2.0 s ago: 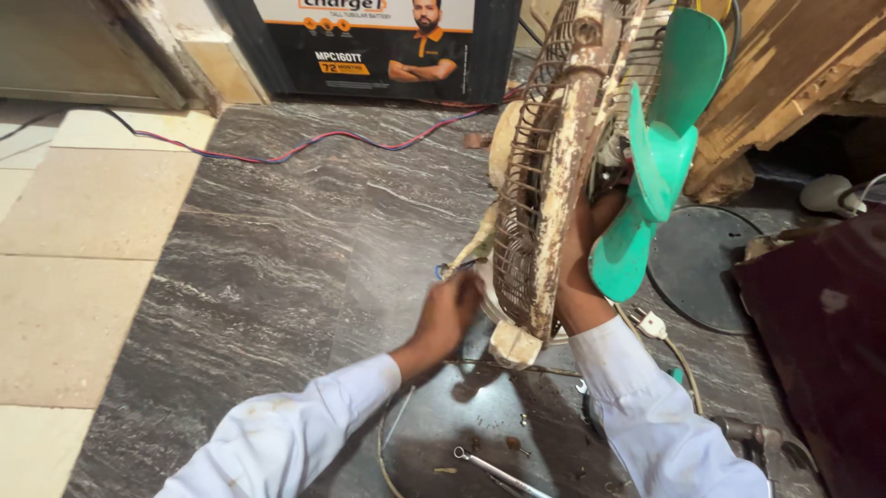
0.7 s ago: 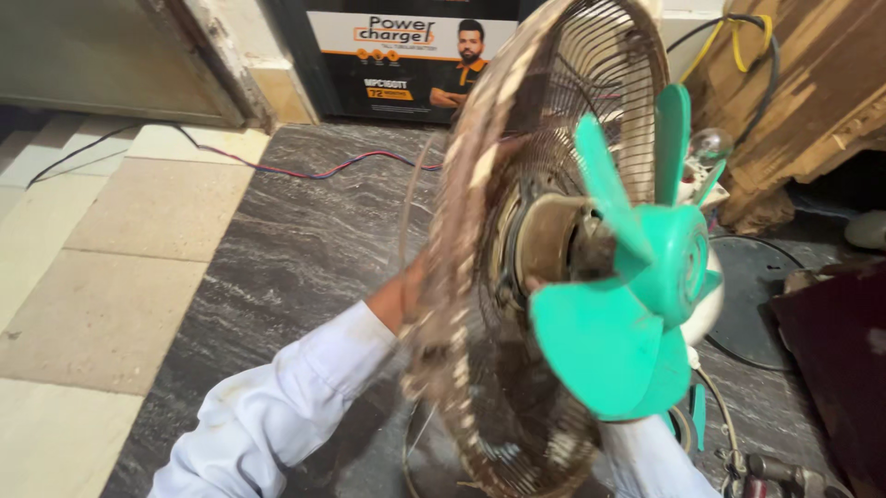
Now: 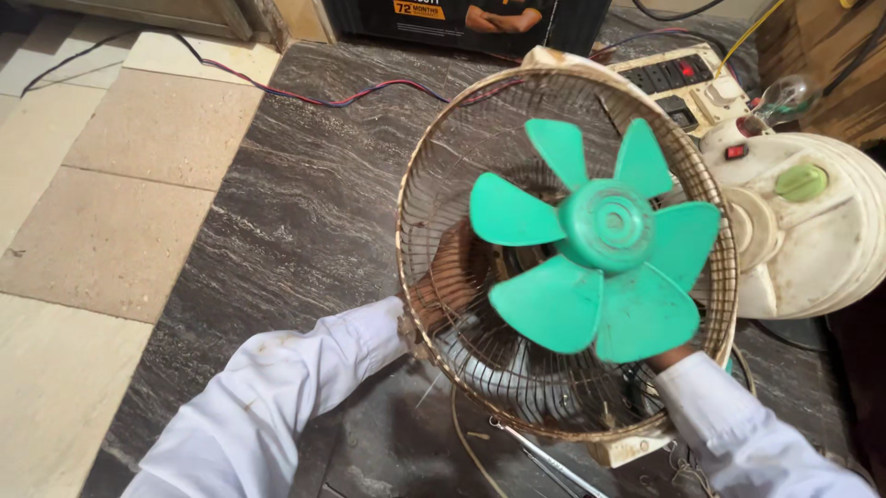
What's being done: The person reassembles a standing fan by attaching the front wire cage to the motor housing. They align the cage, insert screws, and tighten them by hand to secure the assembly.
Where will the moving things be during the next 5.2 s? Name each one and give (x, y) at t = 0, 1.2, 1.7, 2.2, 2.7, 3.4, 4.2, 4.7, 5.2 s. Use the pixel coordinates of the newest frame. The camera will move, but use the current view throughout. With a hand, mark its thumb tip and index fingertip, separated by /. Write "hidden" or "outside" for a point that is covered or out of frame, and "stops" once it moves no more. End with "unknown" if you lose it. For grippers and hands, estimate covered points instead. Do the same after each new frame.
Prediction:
table fan with green blades and wire cage: (588, 242) (580, 285) (585, 320) (585, 313) (546, 288) (468, 274) (524, 228) (534, 217) (572, 234)
left hand: (490, 226)/(504, 223) (431, 202)/(493, 241) (454, 238)/(499, 278) (449, 220)/(492, 267) (382, 252)/(418, 278) (365, 322)/(410, 327) (421, 306)/(460, 292) (443, 302)/(468, 291) (423, 258)/(497, 257)
right hand: (598, 275)/(611, 247) (592, 360)/(596, 334) (633, 361)/(615, 309) (679, 400)/(705, 391) (678, 328)/(696, 319) (596, 213)/(606, 183) (693, 286)/(665, 286) (575, 365)/(574, 340) (578, 394)/(570, 381)

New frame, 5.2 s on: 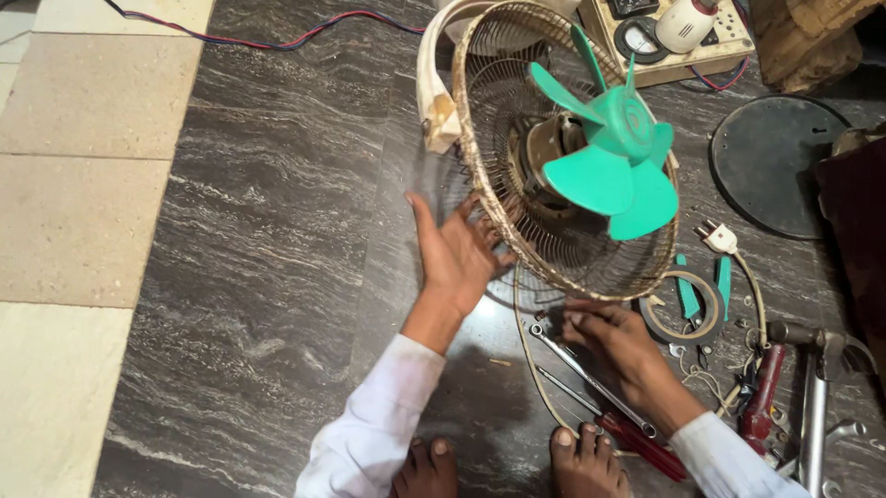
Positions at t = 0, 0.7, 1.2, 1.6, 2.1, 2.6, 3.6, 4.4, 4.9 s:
left hand: (408, 198)/(485, 189) (469, 160)/(518, 164) (461, 178)/(505, 176) (460, 174)/(478, 167) (435, 188)/(458, 180) (498, 240)/(504, 222) (509, 233)/(498, 213) (504, 235)/(500, 216) (509, 232)/(524, 224)
right hand: (580, 317)/(571, 306) (544, 257)/(536, 243) (515, 247)/(513, 228) (516, 250)/(515, 230) (515, 255)/(517, 235) (513, 258)/(516, 237) (693, 237)/(674, 201) (601, 145)/(567, 125) (587, 271)/(563, 259)

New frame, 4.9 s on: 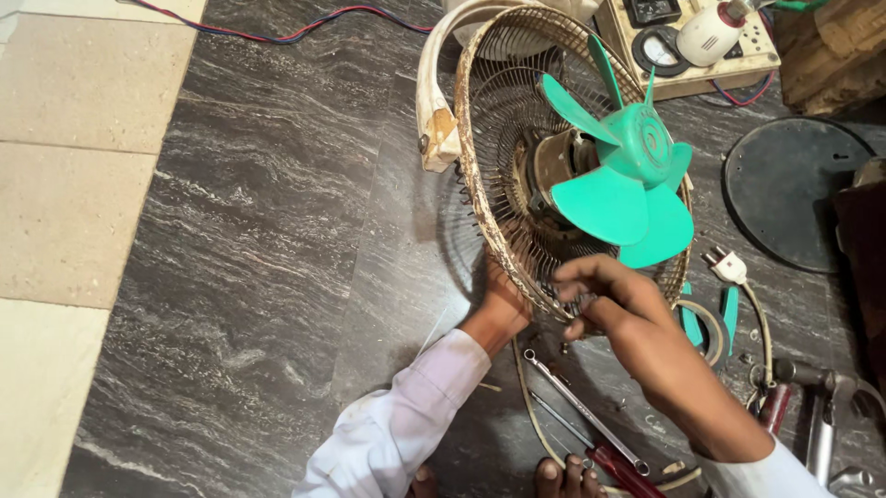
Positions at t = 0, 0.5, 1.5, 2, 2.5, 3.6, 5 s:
left hand: (508, 242)/(523, 235) (515, 238)/(518, 224) (523, 245)/(548, 236) (574, 249)/(590, 234) (531, 234)/(556, 217) (517, 253)/(530, 235) (540, 260)/(555, 253)
right hand: (584, 297)/(560, 281) (561, 259)/(557, 221) (556, 227)/(540, 205) (556, 228)/(540, 211) (574, 253)/(544, 217) (567, 170)/(572, 152) (565, 183)/(578, 152)

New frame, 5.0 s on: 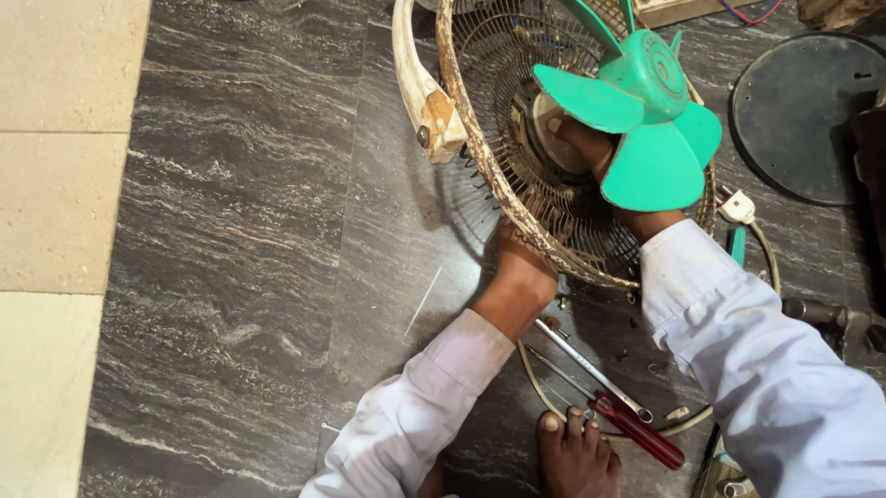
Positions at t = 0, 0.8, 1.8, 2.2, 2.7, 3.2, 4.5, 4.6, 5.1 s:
table fan with green blades and wire cage: (570, 125) (565, 128) (568, 146) (564, 139) (559, 137) (574, 144) (574, 136) stops
left hand: (538, 214)/(554, 206) (515, 206)/(535, 192) (532, 211)/(556, 197) (512, 196)/(539, 187) (460, 167)/(523, 190) (483, 187)/(525, 193) (514, 247)/(542, 221) (524, 237)/(547, 212) (546, 233)/(554, 214)
right hand: (556, 126)/(569, 91) (552, 129)/(568, 91) (555, 149)/(571, 119) (545, 135)/(563, 105) (537, 141)/(559, 112) (570, 172)/(595, 142) (557, 138)/(564, 119) (549, 143)/(559, 127) (554, 142)/(565, 122)

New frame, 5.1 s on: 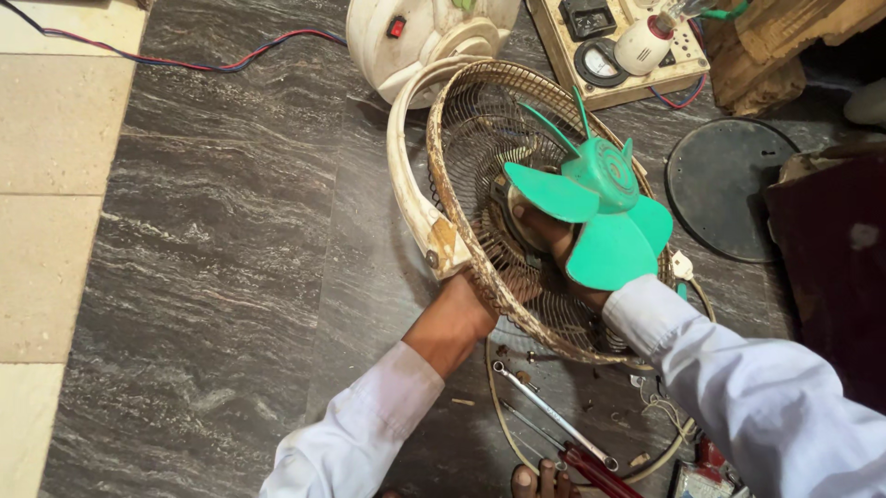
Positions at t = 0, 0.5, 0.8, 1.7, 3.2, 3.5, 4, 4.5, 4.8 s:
left hand: (516, 286)/(522, 267) (483, 246)/(507, 242) (476, 248)/(505, 241) (502, 283)/(505, 283) (492, 235)/(525, 231) (482, 231)/(514, 227) (478, 228)/(519, 221) (479, 231)/(515, 228) (482, 235)/(522, 233)
right hand: (521, 211)/(530, 191) (551, 239)/(566, 222) (569, 252)/(581, 241) (564, 277)/(551, 243) (542, 293)/(540, 238) (541, 287)/(534, 255) (607, 362)/(579, 342) (593, 366)/(553, 330) (583, 400)/(549, 341)

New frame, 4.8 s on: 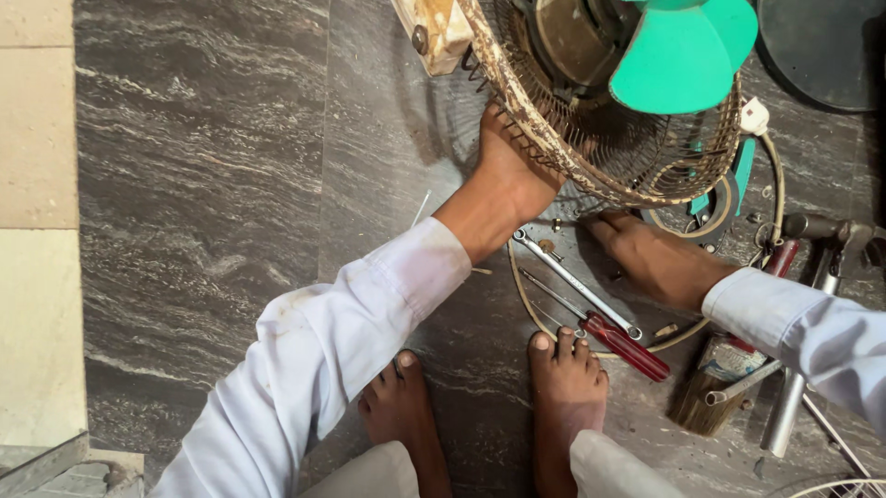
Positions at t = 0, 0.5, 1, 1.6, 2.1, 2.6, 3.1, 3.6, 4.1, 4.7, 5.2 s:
table fan with green blades and wire cage: (581, 41) (585, 39) (579, 34) (577, 38) (579, 49) (564, 36) (571, 40) (582, 30) stops
small metal screw: hidden hidden hidden hidden (584, 233) (639, 259) (613, 229) (580, 228) (591, 245) (617, 239) (607, 229)
left hand: (511, 87)/(560, 81) (518, 89)/(561, 82) (512, 86)/(556, 77) (507, 83)/(547, 80) (502, 81)/(551, 77) (486, 87)/(541, 83) (495, 86)/(543, 91) (520, 82)/(552, 84) (521, 73)/(557, 78) stops
right hand: (615, 275)/(582, 214) (554, 240)/(548, 222) (557, 266)/(530, 244) (563, 258)/(565, 251) (598, 233)/(583, 234) (645, 254)/(641, 277) (627, 233)/(612, 242) (597, 227)/(585, 239) (610, 236)/(602, 253) (625, 235)/(627, 242) (617, 233)/(607, 232)

